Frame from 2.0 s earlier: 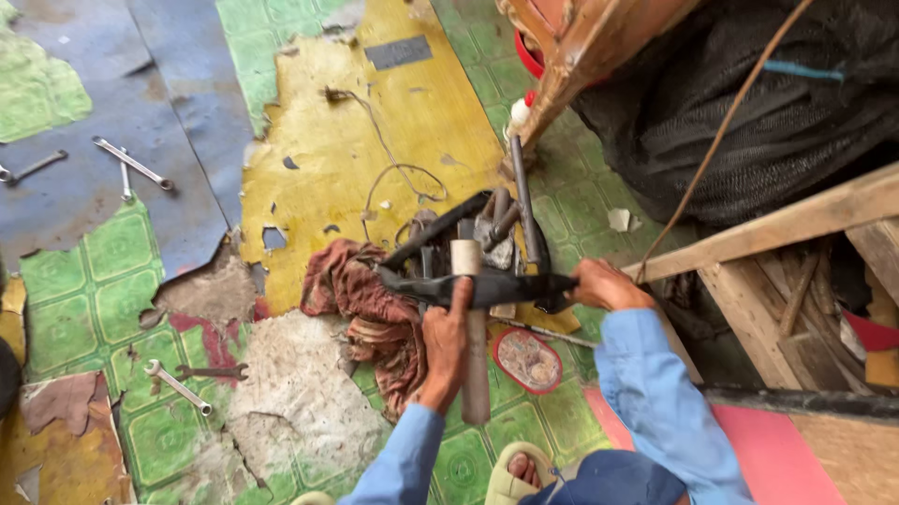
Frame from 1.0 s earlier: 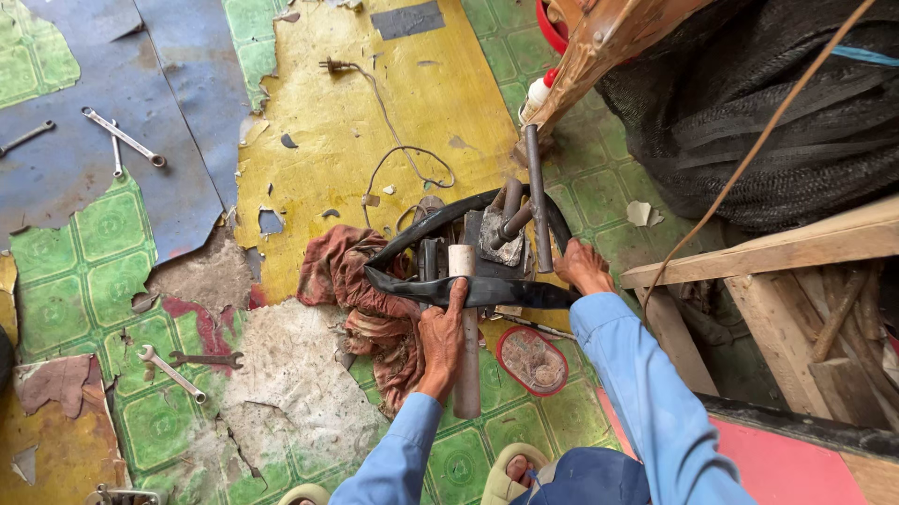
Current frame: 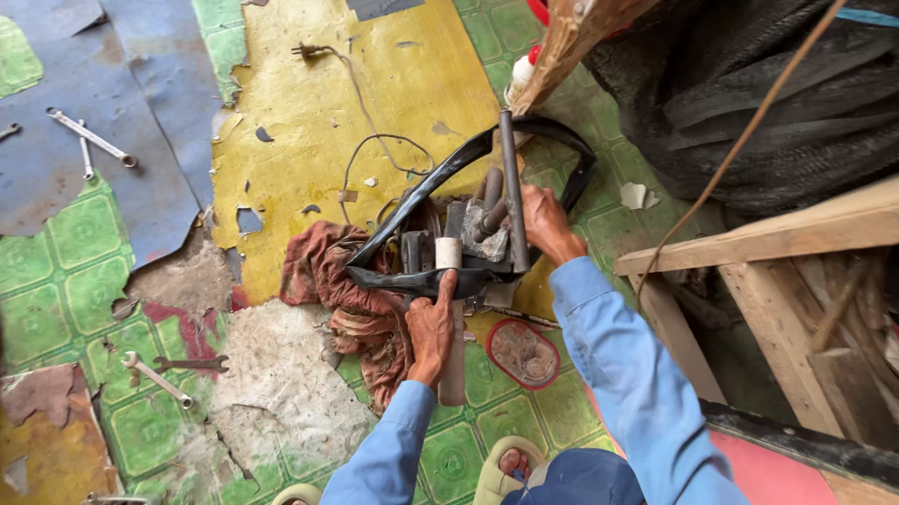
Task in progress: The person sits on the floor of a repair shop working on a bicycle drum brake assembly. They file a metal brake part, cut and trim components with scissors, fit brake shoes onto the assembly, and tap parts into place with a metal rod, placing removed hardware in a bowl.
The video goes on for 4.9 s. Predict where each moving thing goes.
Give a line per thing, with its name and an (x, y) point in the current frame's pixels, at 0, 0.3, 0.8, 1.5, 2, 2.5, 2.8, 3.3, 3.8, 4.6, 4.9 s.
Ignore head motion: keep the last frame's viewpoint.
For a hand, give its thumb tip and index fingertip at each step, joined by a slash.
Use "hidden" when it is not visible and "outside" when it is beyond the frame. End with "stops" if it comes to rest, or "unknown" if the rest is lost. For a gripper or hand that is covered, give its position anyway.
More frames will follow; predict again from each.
black rubber inner tube: (466, 282) (467, 276) (471, 271) (477, 251) (482, 252) stops
short white pipe: (451, 323) (452, 316) (453, 307) (447, 275) stops
metal T-handle press screw: (514, 191) (514, 191) (514, 191) (514, 191) (514, 191) (514, 191) (511, 193) (525, 190) (534, 184) (522, 196) (535, 178)
small silvery square plate: (486, 234) (565, 237) (570, 303) stops
left hand: (450, 274)/(444, 320) (452, 268)/(441, 311) (456, 262)/(444, 302) (462, 240)/(442, 264) (471, 240)/(448, 269) (474, 238)/(450, 267) stops
right hand: (497, 211)/(502, 194) (580, 209)/(578, 205) (496, 289)/(489, 258) (499, 250)/(502, 236) (508, 244)/(514, 225) (550, 161)/(544, 160) (453, 161)/(468, 153) (492, 169)/(529, 172) (517, 160)/(566, 186) (479, 223)/(483, 208) (526, 196)/(561, 170)

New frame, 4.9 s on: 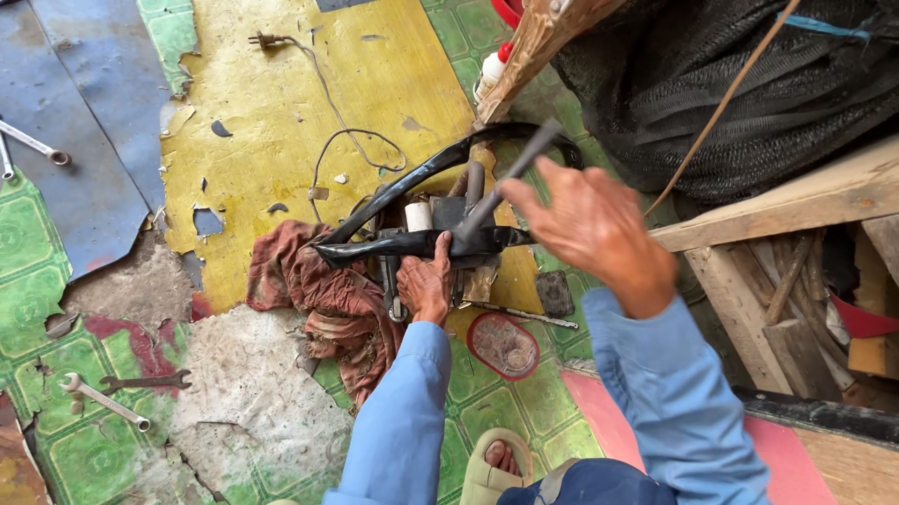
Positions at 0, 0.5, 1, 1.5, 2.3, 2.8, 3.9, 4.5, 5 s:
black rubber inner tube: (459, 243) (455, 245) (455, 242) (454, 243) (442, 247) (436, 259) (434, 250) (430, 243) (425, 237)
short white pipe: (424, 271) (421, 270) (422, 271) (423, 273) (424, 288) (439, 362) (331, 218) (374, 238) (383, 349)
metal T-handle press screw: (517, 171) (491, 181) (511, 185) (518, 189) stops
left hand: (448, 234)/(420, 260) (443, 236)/(415, 266) (445, 234)/(418, 265) (443, 234)/(415, 264) (428, 238)/(421, 263) (449, 322)/(438, 335) (329, 177)/(334, 189) (377, 198)/(369, 222) (377, 319)/(375, 321)
right hand: (511, 188)/(544, 162) (429, 188)/(438, 157) (542, 263)/(542, 238) (521, 261)/(522, 251) (472, 237)/(492, 221) (476, 240)/(489, 227) (474, 240)/(488, 228) (478, 236)/(489, 228) (500, 236)/(509, 219)

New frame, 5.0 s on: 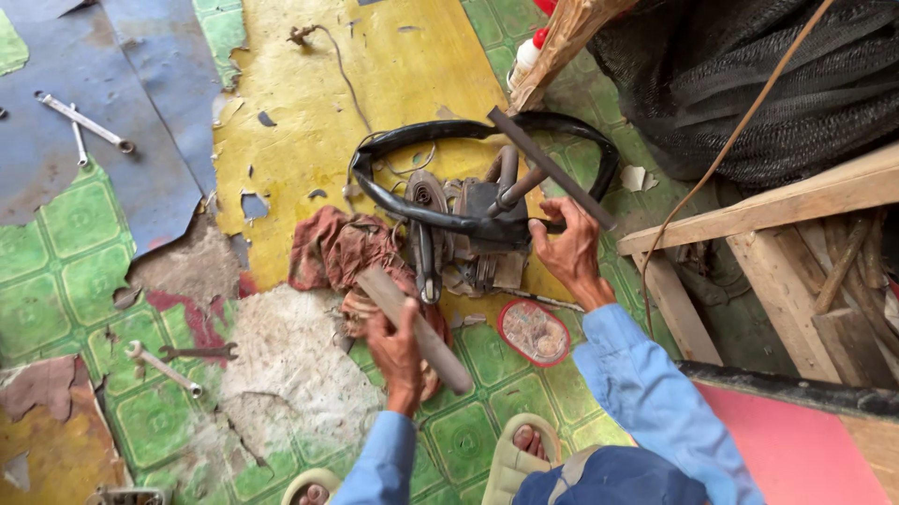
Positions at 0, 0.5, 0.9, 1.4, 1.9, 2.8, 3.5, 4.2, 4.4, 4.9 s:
short white pipe: (414, 330) (474, 391) (465, 392) (436, 401) stops
dirty red rag: (358, 274) (358, 274) (369, 308) (373, 353) (382, 369) (321, 320) stops
red-rimmed oval lid: (534, 332) (534, 332) (534, 332) (534, 332) (534, 332) (552, 290) (575, 297) stops
small black rubber patch strip: hidden hidden hidden hidden hidden hidden hidden (504, 336) (477, 341) (477, 338)
left hand: (409, 301)/(406, 305) (433, 323)/(401, 313) (368, 297)/(357, 281) (389, 355)/(374, 345) (348, 345)/(367, 354) (462, 338)/(432, 306) (489, 358)/(479, 331) (501, 359)/(492, 340) (483, 352)/(475, 339) (468, 342)/(479, 330)
right hand: (531, 223)/(541, 206) (474, 395)/(488, 373) (453, 358)/(467, 357) (397, 331)/(390, 323) (413, 381)/(412, 355) (531, 315)/(562, 267) (541, 331)/(545, 324) (514, 342)/(513, 341) (487, 358)/(483, 352) (525, 342)/(524, 336)

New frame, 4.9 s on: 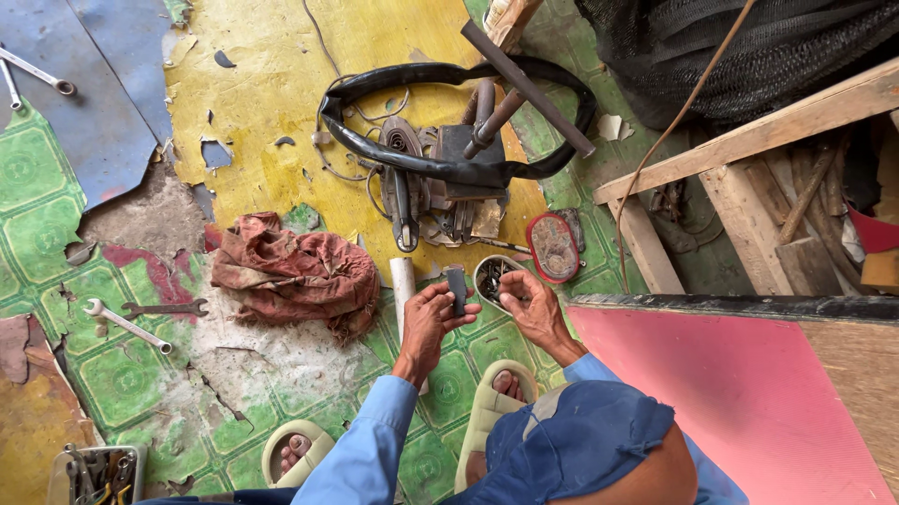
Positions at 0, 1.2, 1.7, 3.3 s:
small black rubber patch strip: (457, 290) (438, 345) (456, 333) (528, 205)
left hand: (447, 294)/(458, 283) (329, 290)/(303, 262) (380, 271)/(358, 252) (535, 206)/(535, 203)
right hand: (504, 294)/(503, 288) (455, 360)/(458, 359) (471, 349)/(474, 345) outside

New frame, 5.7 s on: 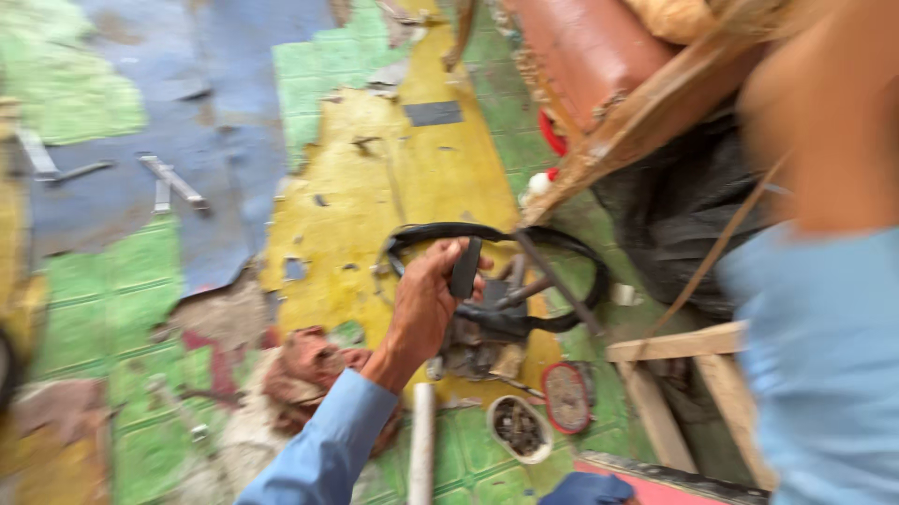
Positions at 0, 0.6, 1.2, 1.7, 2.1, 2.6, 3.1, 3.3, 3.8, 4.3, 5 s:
small black rubber patch strip: (465, 268) (360, 295) (392, 292) (415, 302) (398, 287) (386, 291) (374, 286) (372, 284) (366, 284) (363, 272) (363, 271)
dark metal scissors: hidden (368, 265) (444, 272) (443, 264) (435, 271) (424, 286) (419, 296) (418, 295) (409, 307) (404, 312) (403, 317)
left hand: (447, 247)/(468, 246) (359, 264)/(370, 274) (391, 293)/(397, 279) (413, 315)/(414, 299) (379, 286)/(379, 277) (371, 281)/(379, 264) (363, 274)/(367, 252) (369, 278)/(364, 255) (368, 278)/(365, 254) (358, 276)/(358, 263) (357, 277)/(355, 267)

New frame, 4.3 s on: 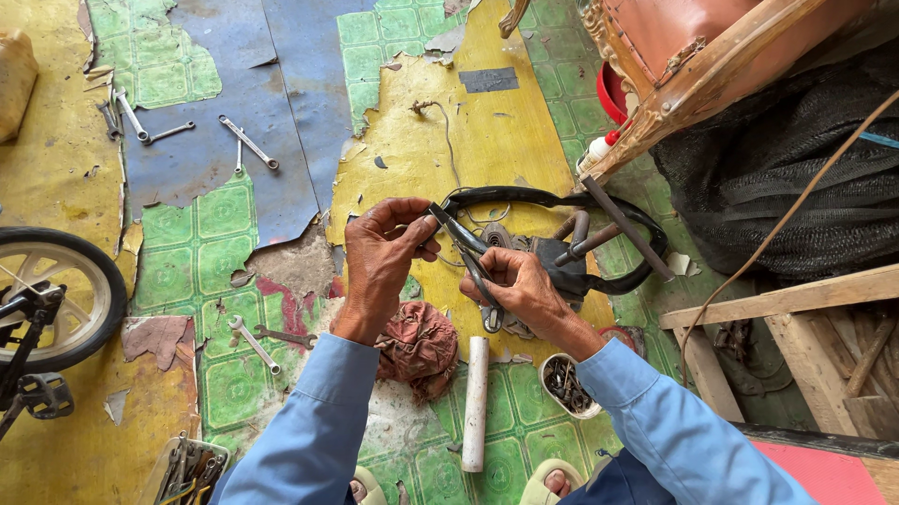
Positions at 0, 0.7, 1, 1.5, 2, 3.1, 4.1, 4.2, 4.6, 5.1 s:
small black rubber patch strip: (434, 216) (433, 216) (429, 218) (428, 223) (440, 230) stops
left hand: (430, 219)/(428, 207) (428, 221)/(425, 213) (426, 223)/(428, 220) (424, 226)/(427, 228) (437, 234)/(438, 242) (445, 235)/(446, 242) (449, 238)/(451, 245) stops
right hand: (466, 285)/(478, 284) (461, 285)/(478, 288) (458, 287)/(479, 290) (457, 290)/(477, 293) (460, 295)/(479, 292) (468, 291)/(498, 288) stops

